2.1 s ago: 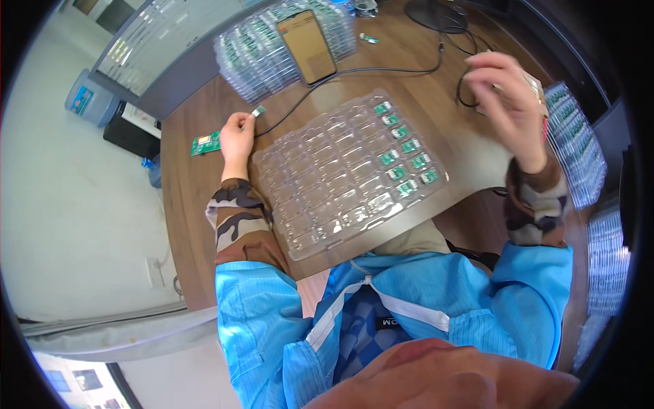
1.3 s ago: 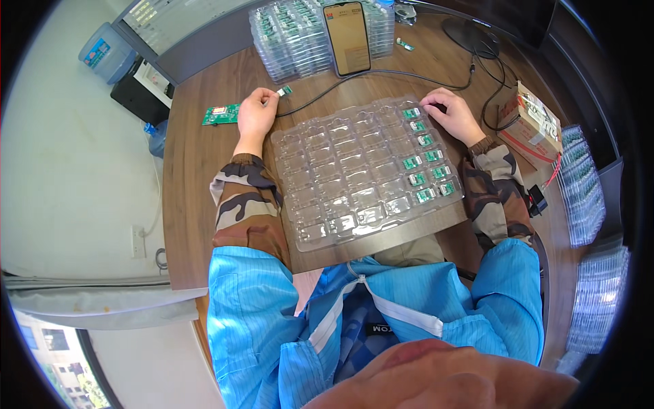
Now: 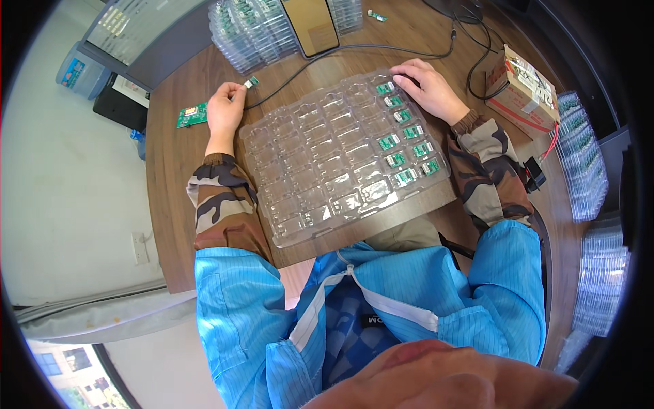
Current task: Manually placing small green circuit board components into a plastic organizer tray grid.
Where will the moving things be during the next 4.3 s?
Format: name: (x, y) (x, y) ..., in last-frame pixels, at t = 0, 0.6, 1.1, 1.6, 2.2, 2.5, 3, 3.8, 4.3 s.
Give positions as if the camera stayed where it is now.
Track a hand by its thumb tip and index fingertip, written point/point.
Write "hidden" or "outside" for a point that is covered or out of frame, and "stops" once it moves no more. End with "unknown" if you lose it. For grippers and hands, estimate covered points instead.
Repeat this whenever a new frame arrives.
right hand: (399, 80)/(395, 71) (400, 80)/(397, 72) (405, 84)/(394, 81) (405, 86)/(394, 85) (404, 85)/(394, 83) (404, 85)/(394, 83) (403, 85)/(393, 81) (532, 166)/(534, 147) (532, 167)/(531, 157)

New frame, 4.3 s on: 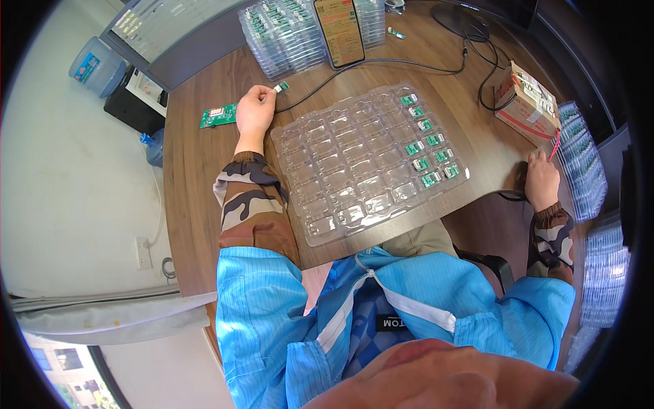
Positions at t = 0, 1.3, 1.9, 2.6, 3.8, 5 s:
small green circuit board: (282, 87) hidden (285, 84) (287, 80) (355, 85) (355, 85)
right hand: (536, 172)/(535, 163) (534, 168)/(534, 163) (534, 158)/(534, 149) (289, 81)/(286, 77) (426, 128)/(422, 124) (417, 137)/(411, 129)

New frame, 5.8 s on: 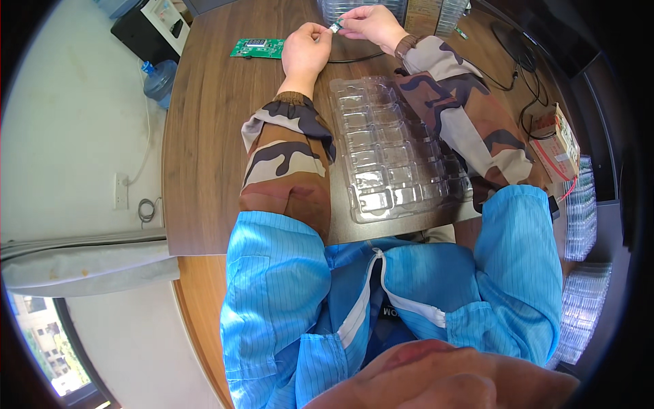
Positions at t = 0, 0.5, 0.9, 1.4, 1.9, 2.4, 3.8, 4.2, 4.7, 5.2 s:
small green circuit board: (338, 25) (335, 25) (336, 27) (329, 34) (323, 37) (329, 40) stops
white test cable connector: (333, 29) (330, 28) (332, 29) (325, 36) (320, 38) (325, 40) stops
left hand: (329, 33)/(323, 35) (324, 31)/(320, 33) (327, 33)/(323, 35) (322, 37)/(316, 37) (318, 39)/(311, 40) (322, 41)/(315, 43) stops
right hand: (339, 21)/(336, 20) (338, 23)/(335, 21) (340, 26)/(340, 22) (544, 157)/(545, 152) (544, 203)/(545, 198) (544, 206)/(543, 201) (543, 203)/(543, 198) (552, 173)/(558, 164) (440, 31)/(446, 16) (438, 30)/(440, 18)

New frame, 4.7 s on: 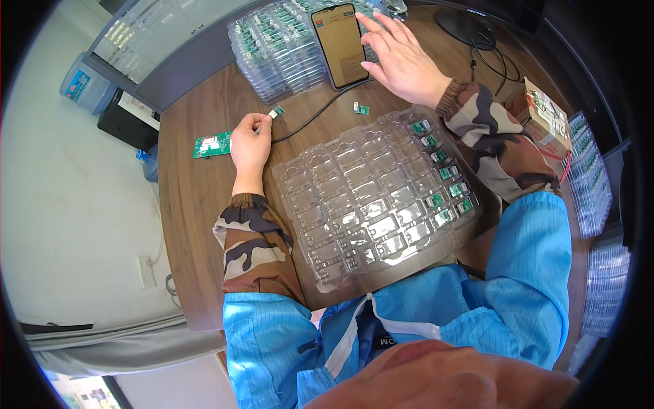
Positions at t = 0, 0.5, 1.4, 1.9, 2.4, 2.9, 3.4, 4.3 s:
small green circuit board: (362, 108) (362, 108) (362, 108) (360, 111) (374, 103) (582, 155) (599, 184) hidden
small green circuit board: (277, 111) (276, 114) (277, 112) (276, 113) (269, 115) (255, 116) (250, 117) (249, 125)
white test cable connector: (273, 115) (272, 117) (273, 115) (272, 116) (264, 120) (252, 120) (246, 121) (245, 128)
left hand: (268, 118)/(264, 121) (267, 120)/(264, 122) (268, 119)/(265, 122) (267, 118)/(264, 121) (259, 123)/(256, 124) (251, 119)/(248, 123) (245, 120)/(243, 124) (247, 125)/(246, 126)
right hand: (369, 62)/(369, 42) (367, 61)/(364, 47) (357, 58)/(357, 41) (357, 106)/(351, 98) (371, 105)/(361, 100) (583, 164)/(581, 153) (599, 188)/(601, 187) unknown

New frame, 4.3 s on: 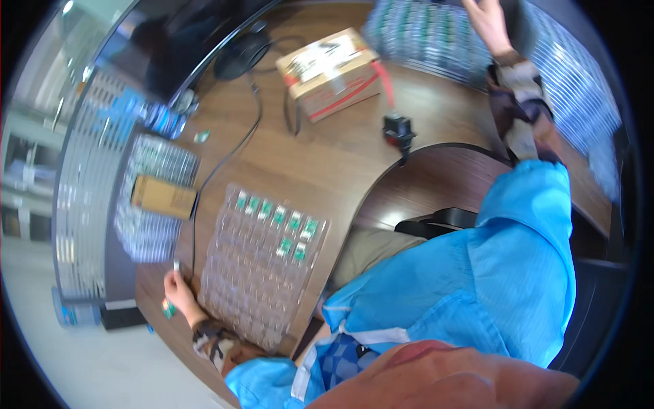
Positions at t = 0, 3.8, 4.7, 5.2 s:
small green circuit board: (176, 265) (181, 246) stops
white test cable connector: (176, 269) (180, 250) stops

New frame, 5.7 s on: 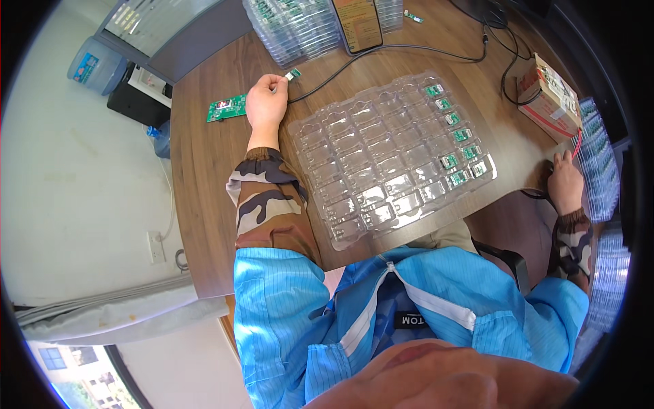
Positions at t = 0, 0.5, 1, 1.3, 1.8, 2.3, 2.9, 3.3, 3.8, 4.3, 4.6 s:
right hand: (559, 170)/(559, 160) (555, 162)/(555, 159) (554, 163)/(554, 157) (554, 163)/(555, 157) (558, 169)/(556, 158) (531, 131)/(531, 113) (294, 70)/(292, 67) (347, 69)/(349, 67) (450, 148)/(443, 140) (454, 163)/(450, 153) (457, 160)/(452, 151)

